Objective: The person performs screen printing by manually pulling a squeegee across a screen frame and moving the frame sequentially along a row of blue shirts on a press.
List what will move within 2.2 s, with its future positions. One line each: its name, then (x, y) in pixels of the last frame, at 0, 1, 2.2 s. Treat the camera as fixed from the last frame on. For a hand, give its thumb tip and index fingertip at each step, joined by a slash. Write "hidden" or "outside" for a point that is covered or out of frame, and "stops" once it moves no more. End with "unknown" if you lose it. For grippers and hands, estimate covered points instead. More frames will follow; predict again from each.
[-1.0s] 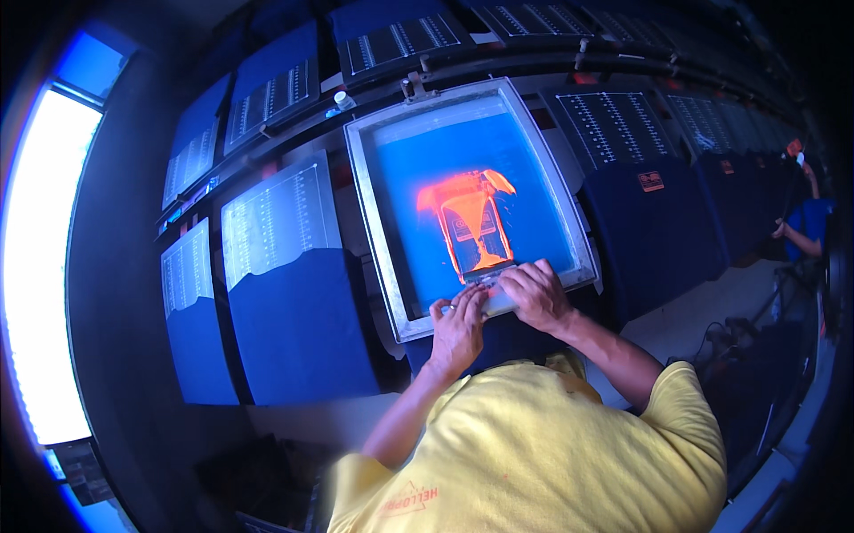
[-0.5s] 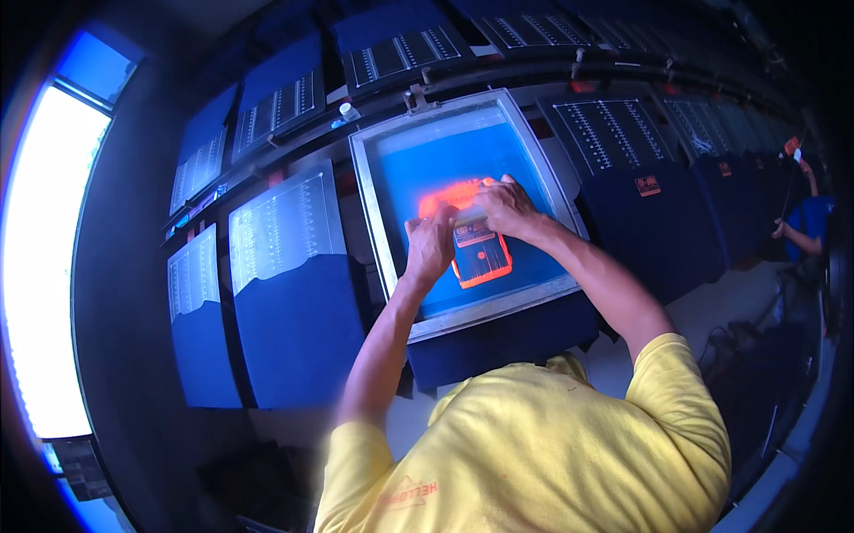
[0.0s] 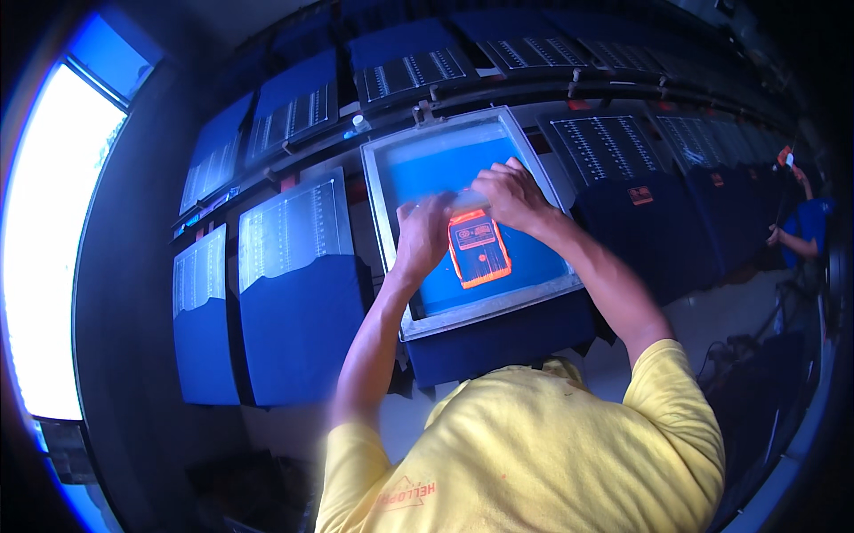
squeegee with gray metal handle: (464, 203) (498, 300) (498, 300)
left hand: (444, 209)/(452, 196) (439, 295)/(424, 275) (409, 304)/(379, 285)
right hand: (483, 200)/(481, 196) (538, 270)/(544, 249) (574, 243)/(581, 228)

